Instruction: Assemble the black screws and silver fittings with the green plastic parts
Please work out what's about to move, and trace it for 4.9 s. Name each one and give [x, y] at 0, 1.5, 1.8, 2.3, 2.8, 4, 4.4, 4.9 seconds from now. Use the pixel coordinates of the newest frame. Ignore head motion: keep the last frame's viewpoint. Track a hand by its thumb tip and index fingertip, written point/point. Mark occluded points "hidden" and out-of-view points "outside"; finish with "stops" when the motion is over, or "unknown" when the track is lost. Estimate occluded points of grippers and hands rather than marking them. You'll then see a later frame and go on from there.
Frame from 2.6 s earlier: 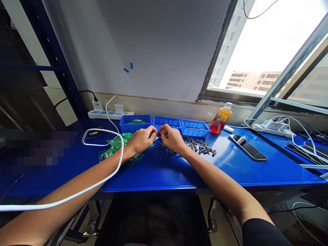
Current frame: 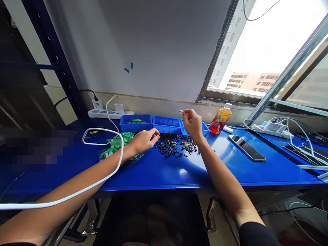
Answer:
black screw: hidden hidden hidden hidden [160, 139] [158, 133] stops
small silver fitting: hidden hidden hidden [184, 135] [167, 135] [160, 132] stops
left hand: [159, 137]/[159, 137] [161, 146]/[162, 147] [161, 147]/[162, 148] [161, 147]/[162, 148] [160, 141]/[161, 140] [160, 133]/[160, 137] stops
right hand: [184, 115]/[181, 116] [194, 139]/[193, 141] [188, 141]/[185, 140] [188, 136]/[181, 137] [170, 135]/[165, 136] [160, 136]/[157, 133] [161, 135]/[158, 132] [162, 135]/[159, 135]

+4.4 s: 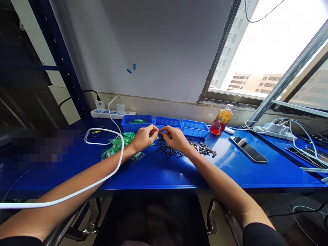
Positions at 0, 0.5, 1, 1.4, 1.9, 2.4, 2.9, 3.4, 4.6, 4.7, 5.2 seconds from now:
right hand: [162, 135]/[159, 132] [163, 135]/[160, 135] [161, 133]/[161, 139] [160, 134]/[161, 137] [161, 136]/[161, 137] [162, 137]/[159, 136] [159, 136]/[158, 137] [159, 135]/[159, 136] [162, 135]/[159, 136] [162, 135]/[158, 136] [163, 133]/[161, 136]

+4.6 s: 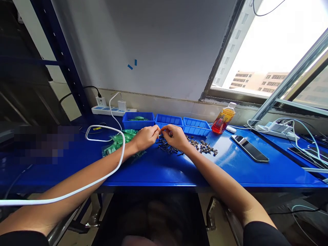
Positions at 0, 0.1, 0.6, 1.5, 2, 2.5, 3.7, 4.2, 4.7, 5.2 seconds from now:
black screw: [161, 131] [161, 131] [161, 130] [162, 132] [162, 132] [207, 117] [162, 132] [161, 135] [162, 134] [162, 132]
small silver fitting: [161, 131] [161, 131] [162, 130] [162, 132] [162, 132] [205, 117] [161, 132] [161, 135] [161, 133] [161, 132]
left hand: [160, 130]/[158, 137] [160, 130]/[159, 137] [160, 130]/[160, 132] [161, 132]/[161, 133] [161, 132]/[159, 141] [162, 150]/[164, 149] [159, 129]/[160, 133] [159, 133]/[159, 137] stops
right hand: [163, 133]/[160, 133] [163, 133]/[159, 133] [164, 131]/[163, 134] [163, 131]/[162, 133] [164, 133]/[162, 135] [208, 113]/[207, 116] [163, 133]/[163, 136] [163, 135]/[163, 136] [163, 134]/[162, 137] [164, 133]/[163, 132]

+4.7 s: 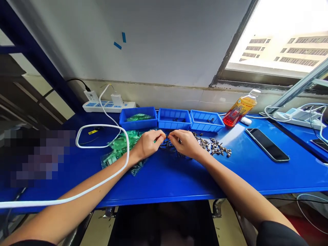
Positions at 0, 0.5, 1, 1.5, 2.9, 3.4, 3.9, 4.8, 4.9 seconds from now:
black screw: [167, 136] [167, 135] [167, 135] [165, 134] [164, 138] [159, 144] [163, 140] [171, 129] [171, 128]
small silver fitting: [166, 136] [166, 135] [166, 135] [164, 134] [163, 138] [157, 145] [162, 140] [168, 131] [168, 129]
right hand: [169, 137]/[168, 139] [170, 135]/[169, 135] [170, 135]/[169, 135] [169, 135]/[166, 134] [164, 139]/[163, 139] [162, 145]/[161, 144] [166, 141]/[164, 140] [174, 129]/[172, 128] [174, 129]/[173, 128]

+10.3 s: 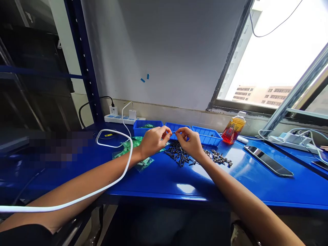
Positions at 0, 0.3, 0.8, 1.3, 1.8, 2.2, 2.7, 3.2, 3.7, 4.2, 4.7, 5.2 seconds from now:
black screw: [174, 133] [173, 132] [173, 132] [173, 132] [173, 132] [173, 132] [173, 132] [174, 133] [172, 134] [172, 134] [191, 127] [191, 130]
small silver fitting: [172, 133] [171, 132] [172, 132] [171, 132] [171, 132] [171, 132] [171, 132] [172, 133] [171, 134] [171, 134] [190, 128] [190, 130]
left hand: [170, 133]/[170, 134] [170, 133]/[170, 133] [171, 133]/[170, 134] [171, 134]/[170, 133] [170, 132]/[170, 133] [170, 133]/[169, 133] [171, 132]/[169, 134] [171, 133]/[170, 136] [172, 135]/[169, 134] [171, 134]/[170, 138] [171, 146]/[172, 145] [166, 152]/[168, 154]
right hand: [177, 133]/[175, 135] [176, 134]/[174, 134] [176, 134]/[174, 134] [176, 133]/[176, 134] [176, 133]/[175, 133] [175, 133]/[175, 134] [175, 134]/[175, 133] [175, 134]/[174, 134] [174, 135]/[174, 135] [174, 136]/[171, 134] [192, 128]/[190, 128] [191, 131]/[190, 131]

